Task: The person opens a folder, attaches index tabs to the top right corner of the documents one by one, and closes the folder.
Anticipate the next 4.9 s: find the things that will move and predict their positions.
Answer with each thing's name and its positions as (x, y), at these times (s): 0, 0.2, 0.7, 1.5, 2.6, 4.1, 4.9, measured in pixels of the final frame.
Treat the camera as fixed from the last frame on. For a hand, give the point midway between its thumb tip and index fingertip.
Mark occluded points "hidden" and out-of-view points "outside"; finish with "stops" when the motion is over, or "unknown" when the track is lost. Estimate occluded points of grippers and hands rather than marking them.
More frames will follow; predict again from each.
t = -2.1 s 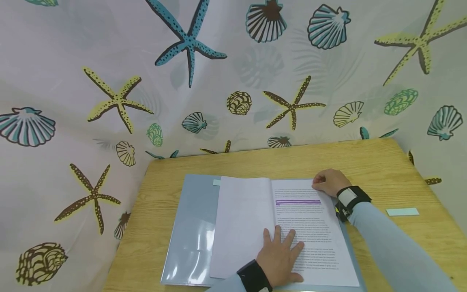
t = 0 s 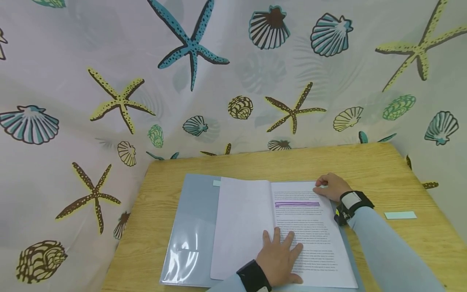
left hand: (301, 257) (301, 257) (298, 264) (299, 265) stops

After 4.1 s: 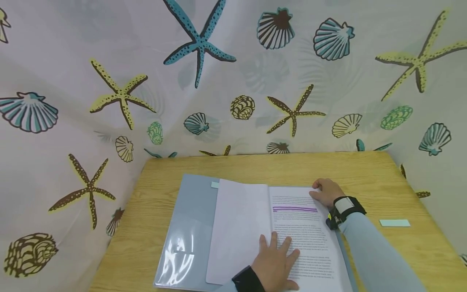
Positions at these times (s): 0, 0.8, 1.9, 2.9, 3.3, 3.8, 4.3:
right hand: (309, 188) (310, 190) (310, 191) (309, 189) (311, 190) (322, 192) (324, 243)

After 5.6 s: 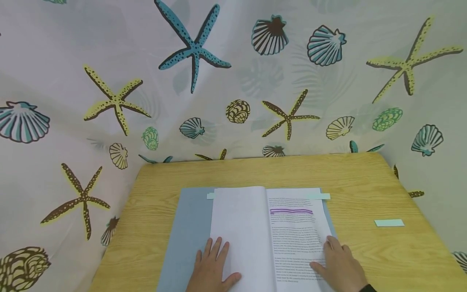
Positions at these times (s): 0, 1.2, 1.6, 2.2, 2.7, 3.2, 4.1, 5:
light green index tab: (320, 195) (320, 189) (281, 190) (226, 192) (215, 193) stops
page with purple highlighting: (299, 237) (303, 237) (287, 237) (250, 233) (240, 236) (248, 231) stops
pad of light green index tabs: (389, 223) (389, 223) (389, 223) (389, 223) (389, 223) (389, 223) (389, 217) (379, 220)
left hand: (235, 252) (229, 245) (229, 243) (229, 224) (263, 245) (258, 247) (266, 242) (270, 241)
right hand: (316, 250) (327, 227) (300, 229) (270, 234) (263, 239) (263, 239) (381, 210) (375, 217)

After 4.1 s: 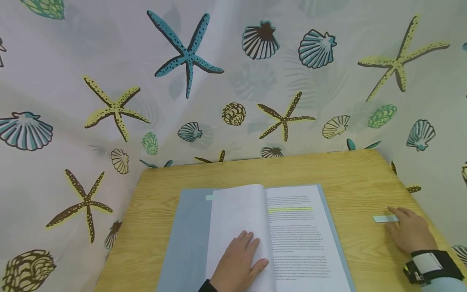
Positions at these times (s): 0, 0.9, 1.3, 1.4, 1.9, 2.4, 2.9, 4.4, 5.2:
pad of light green index tabs: (387, 218) (377, 221) (358, 214) (349, 212) (315, 213) (286, 241) (281, 243) (284, 227) (288, 222)
light green index tab: hidden hidden hidden hidden hidden hidden hidden (285, 234) (278, 227)
left hand: (262, 244) (265, 243) (264, 242) (265, 242) (269, 237) (275, 236) (274, 240) (275, 225) (280, 233)
right hand: (380, 211) (374, 218) (352, 213) (344, 210) (306, 209) (280, 233) (278, 233) (279, 224) (280, 218)

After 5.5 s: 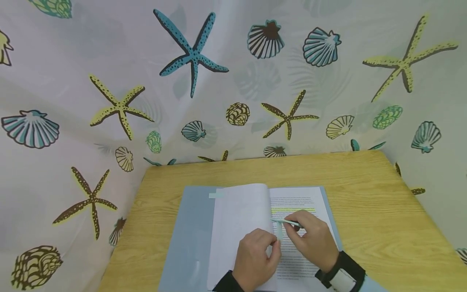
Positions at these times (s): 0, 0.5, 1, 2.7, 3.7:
pad of light green index tabs: (287, 222) (294, 213) (329, 205) (383, 222) (388, 221)
light green index tab: (279, 230) (276, 231) (273, 232) (269, 232) (288, 231)
left hand: (277, 237) (270, 240) (265, 241) (262, 240) (279, 230)
right hand: (285, 218) (292, 211) (329, 198) (376, 202) (281, 235)

